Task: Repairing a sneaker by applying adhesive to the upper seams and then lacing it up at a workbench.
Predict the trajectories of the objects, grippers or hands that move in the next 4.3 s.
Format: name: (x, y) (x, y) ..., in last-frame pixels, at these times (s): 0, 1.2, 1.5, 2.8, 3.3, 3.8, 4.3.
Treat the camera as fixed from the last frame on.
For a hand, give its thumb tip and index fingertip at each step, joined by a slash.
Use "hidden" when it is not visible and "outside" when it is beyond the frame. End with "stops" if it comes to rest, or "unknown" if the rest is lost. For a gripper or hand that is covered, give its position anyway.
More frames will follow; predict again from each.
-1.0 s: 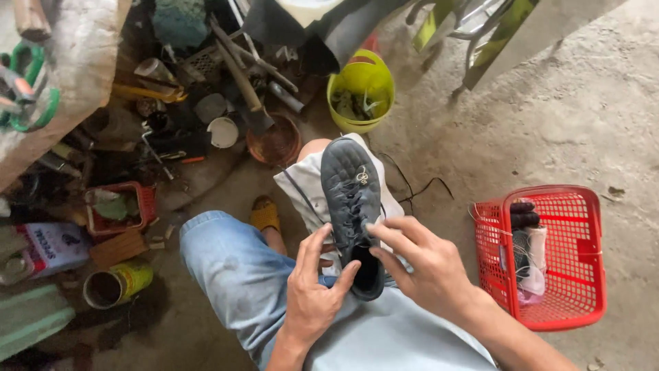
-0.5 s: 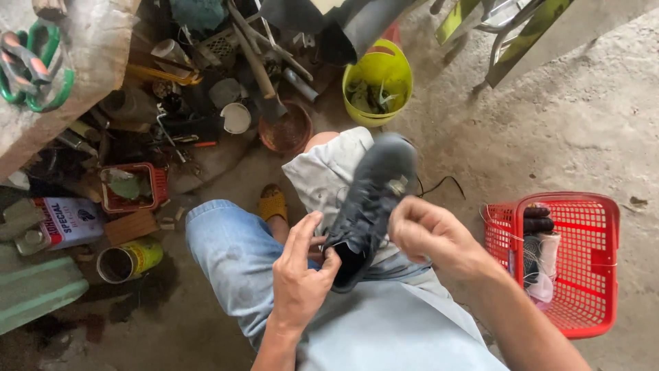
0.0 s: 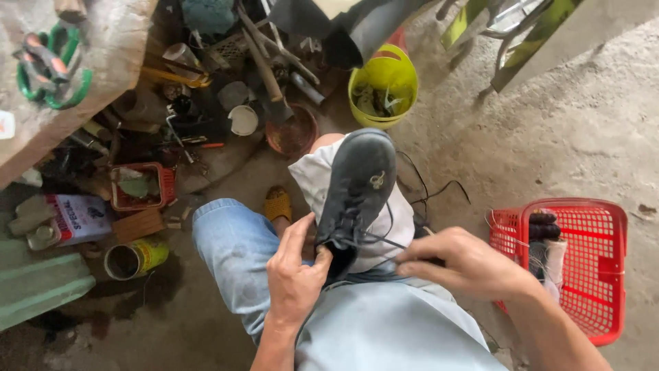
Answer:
black sneaker with white swoosh: (355, 201) (366, 201) (363, 210) (357, 225) (351, 226) (355, 227) (356, 233)
left hand: (316, 248)/(314, 217) (334, 229)/(323, 219) (356, 250)/(338, 237) (338, 247)/(342, 240) (330, 238)/(337, 228) (323, 245)/(340, 239) (317, 250)/(331, 249)
right hand: (411, 271)/(403, 268) (351, 227)/(356, 225) (350, 206)/(356, 212) (376, 204)/(361, 197) (363, 237)/(354, 216) (369, 226)/(362, 220) (367, 220)/(353, 203)

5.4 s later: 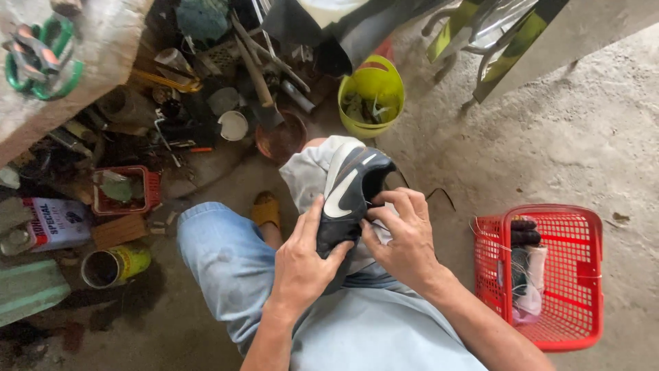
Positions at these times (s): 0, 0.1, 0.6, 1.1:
left hand: (347, 245)/(318, 196) (347, 241)/(321, 196) (335, 235)/(311, 191) (340, 217)/(327, 208)
right hand: (364, 219)/(367, 215) (370, 216)/(370, 215) (361, 220)/(362, 202) (355, 216)/(342, 207)

